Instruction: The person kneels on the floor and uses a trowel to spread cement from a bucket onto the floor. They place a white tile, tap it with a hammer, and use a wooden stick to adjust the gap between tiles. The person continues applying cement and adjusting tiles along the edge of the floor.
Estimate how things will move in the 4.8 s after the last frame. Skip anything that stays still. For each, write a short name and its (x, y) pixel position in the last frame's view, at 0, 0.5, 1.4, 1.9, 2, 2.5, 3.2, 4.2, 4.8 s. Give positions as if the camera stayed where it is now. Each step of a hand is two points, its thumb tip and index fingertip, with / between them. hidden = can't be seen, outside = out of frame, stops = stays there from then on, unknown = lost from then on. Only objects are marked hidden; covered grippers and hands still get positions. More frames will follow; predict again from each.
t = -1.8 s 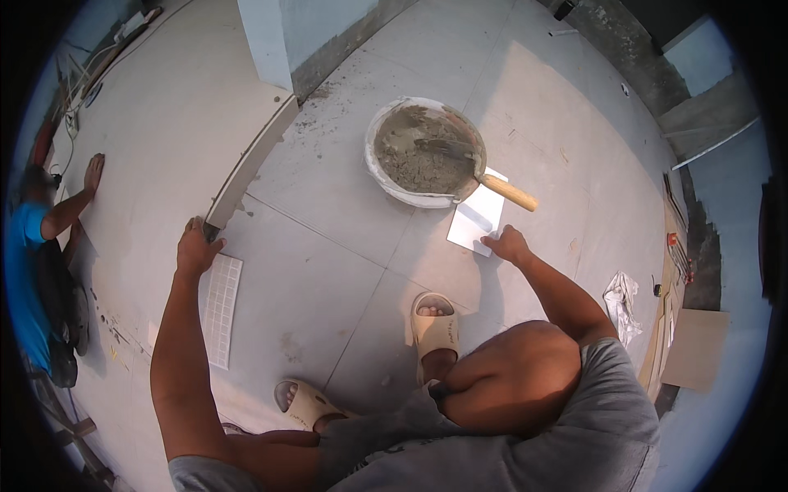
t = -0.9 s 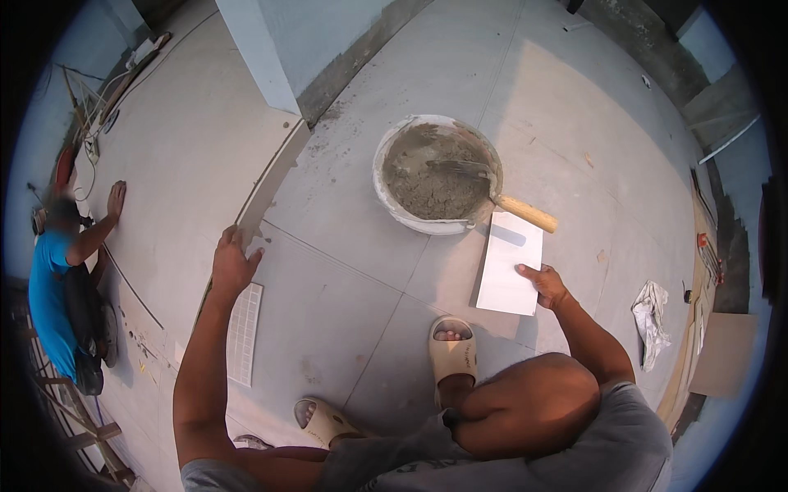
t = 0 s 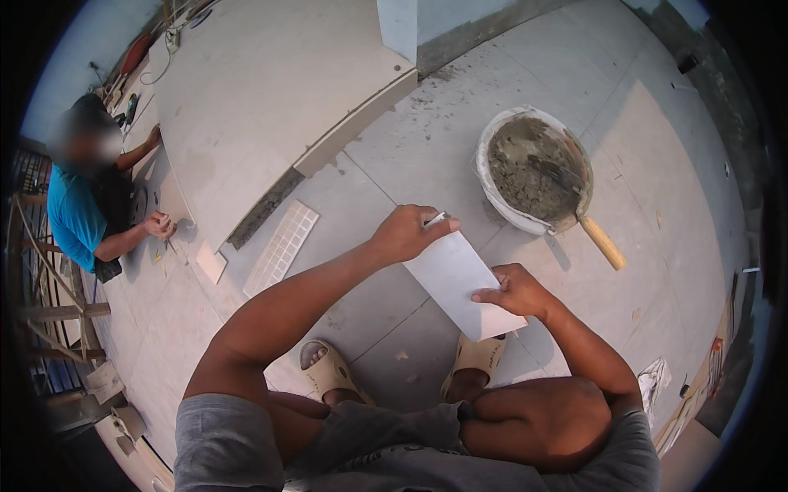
white rectangular tile: (463, 280) (443, 254) (416, 177) (396, 153) (394, 149) (388, 148) (361, 125) (372, 128) (404, 177)
left hand: (455, 225)/(437, 226) (416, 196)/(412, 221) (356, 196)/(334, 178) (301, 186)/(273, 156) (304, 184)/(276, 150) (302, 179)/(280, 137) (303, 183)/(280, 144) unknown
right hand: (476, 299)/(479, 290) (467, 285)/(477, 285) (428, 193)/(436, 188) (405, 157)/(415, 152) (404, 154)/(415, 150) (405, 156)/(416, 154) (405, 162)/(416, 165) (407, 165)/(423, 155) (425, 205)/(428, 199)

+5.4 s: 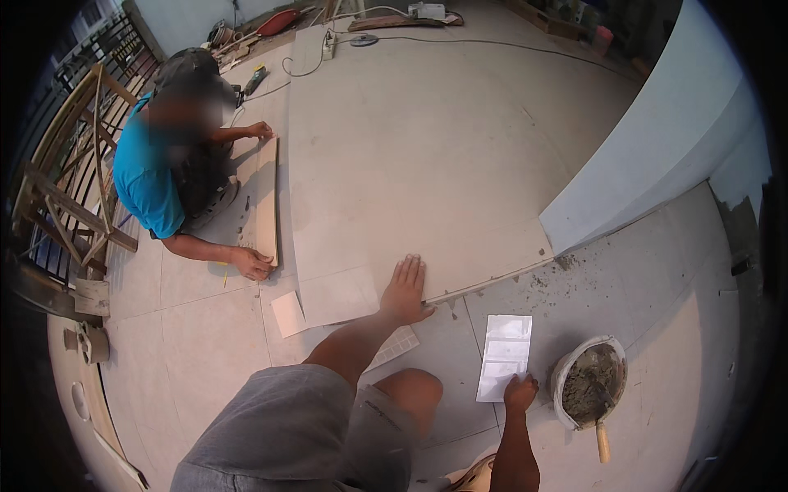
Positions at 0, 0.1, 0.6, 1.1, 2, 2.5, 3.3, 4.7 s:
white rectangular tile: (505, 357) (502, 358) (492, 381) (492, 381) (492, 381) hidden hidden hidden
right hand: (516, 380)/(527, 378) (514, 382)/(526, 377) outside/(517, 487) outside outside/(621, 372) (541, 197)/(541, 210) (643, 112)/(640, 117) (704, 114)/(702, 118)

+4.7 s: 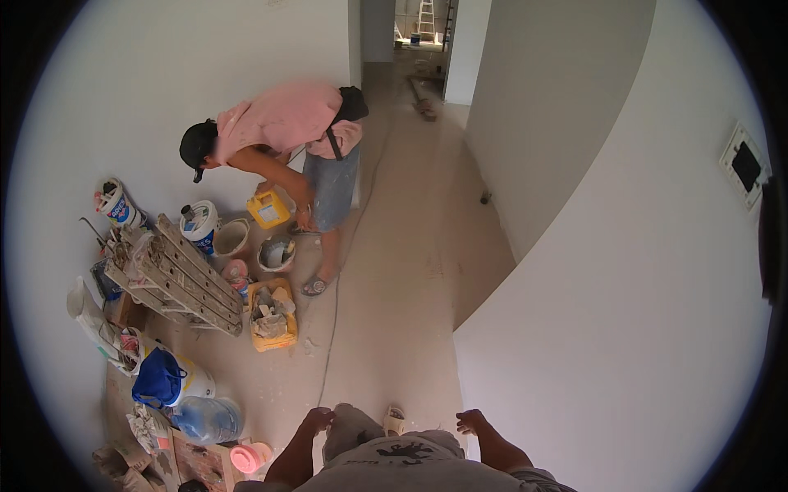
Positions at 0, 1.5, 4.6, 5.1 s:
rubber mallet with wooden handle: hidden hidden (417, 84) (407, 71)
left hand: (322, 418)/(321, 421) (360, 179)/(356, 186) (412, 83)/(412, 84) (400, 68)/(397, 68)
right hand: (443, 417)/(444, 422) (428, 166)/(431, 175) unknown

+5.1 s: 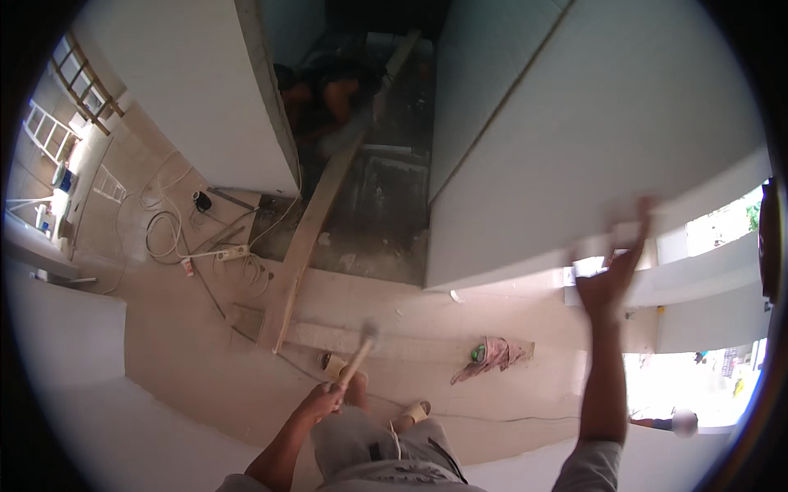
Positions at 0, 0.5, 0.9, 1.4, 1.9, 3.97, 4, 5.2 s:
rubber mallet with wooden handle: (357, 357) (535, 446) (560, 454) (612, 439) (645, 432) (715, 392) (716, 392) (709, 398)
left hand: (344, 386)/(343, 395) (517, 455)/(504, 451) (590, 425)/(588, 420) (639, 411)/(634, 418) (660, 409)/(658, 414) (722, 386)/(721, 389) (723, 386)/(722, 389) (700, 378)/(695, 376)
right hand: (571, 252)/(596, 218) (508, 443)/(522, 435) (553, 442)/(550, 445) (603, 431)/(599, 435) (647, 426)/(641, 429) (712, 390)/(709, 391) stops

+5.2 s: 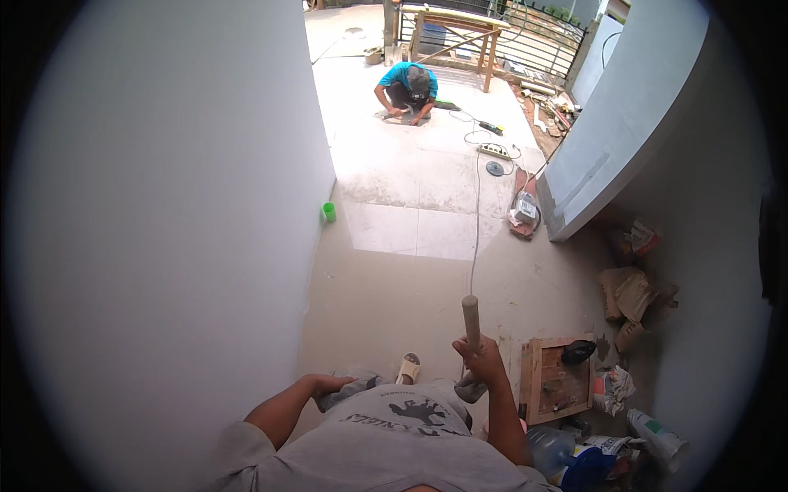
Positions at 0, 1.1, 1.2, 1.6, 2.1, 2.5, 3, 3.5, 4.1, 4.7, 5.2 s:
rubber mallet with wooden handle: (472, 353) (406, 80) (398, 69) (386, 78) (399, 85) (328, 77) (266, 107) (254, 152) (250, 162) stops
white bucket of cement: hidden hidden hidden (272, 169) (272, 169) (272, 169) (272, 169) (272, 169) (282, 176) (258, 176) (264, 191)
trowel with wooden handle: hidden hidden hidden (259, 167) (259, 167) (259, 167) (259, 167) (259, 167) (259, 167) (245, 177) (245, 183)
left hand: (356, 381)/(346, 390) (405, 76)/(408, 80) (394, 67)/(397, 67) (377, 64)/(376, 73) (341, 52)/(348, 62) (322, 70)/(318, 82) (280, 113)/(282, 123) (294, 151)/(304, 152) (303, 158)/(309, 159) (264, 177)/(265, 175) (262, 145)/(268, 148)
right hand: (452, 344)/(457, 349) (440, 124)/(437, 143) (431, 105)/(423, 125) (408, 74)/(401, 84) (410, 75)/(408, 81) (337, 64)/(338, 69) (264, 94)/(268, 97) (244, 141)/(251, 143) (236, 152)/(244, 154) stops

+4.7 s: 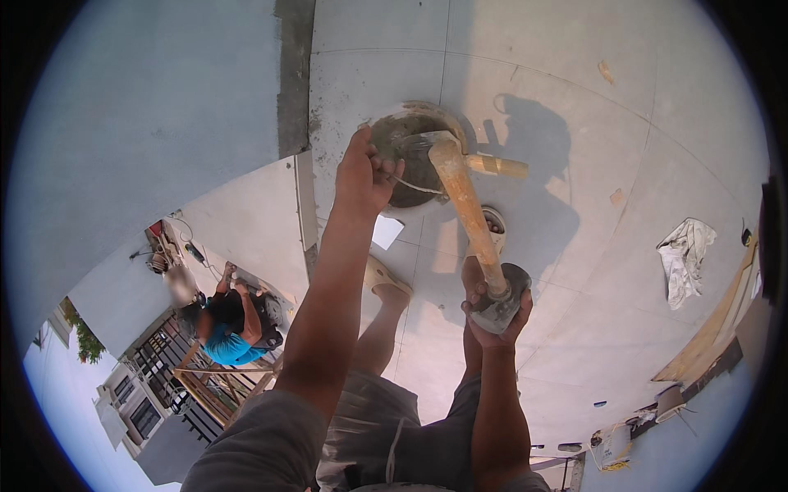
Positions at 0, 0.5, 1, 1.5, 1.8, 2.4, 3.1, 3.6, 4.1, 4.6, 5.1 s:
rubber mallet with wooden handle: (478, 240) (473, 246) (391, 252) (367, 192) (372, 184) (364, 183) (357, 201) (359, 213) (360, 210) (364, 210) (363, 197)
white bucket of cement: (416, 157) (420, 123) stops
trowel with wooden handle: (470, 161) (520, 139) stops
left hand: (364, 130)/(374, 148) (436, 293)/(429, 282) (397, 431)/(414, 424) (316, 217)/(283, 213) (315, 207)/(283, 203) (314, 205)/(284, 200) (313, 222)/(282, 204) stops
right hand: (533, 292)/(499, 269) (523, 294)/(490, 270) (426, 233)/(423, 233) (396, 194)/(396, 188) (401, 184)/(402, 178) (391, 179)/(392, 175) (377, 199)/(381, 195) (377, 210)/(382, 204) (379, 207)/(383, 202) (381, 207)/(384, 202) (382, 194)/(386, 189)

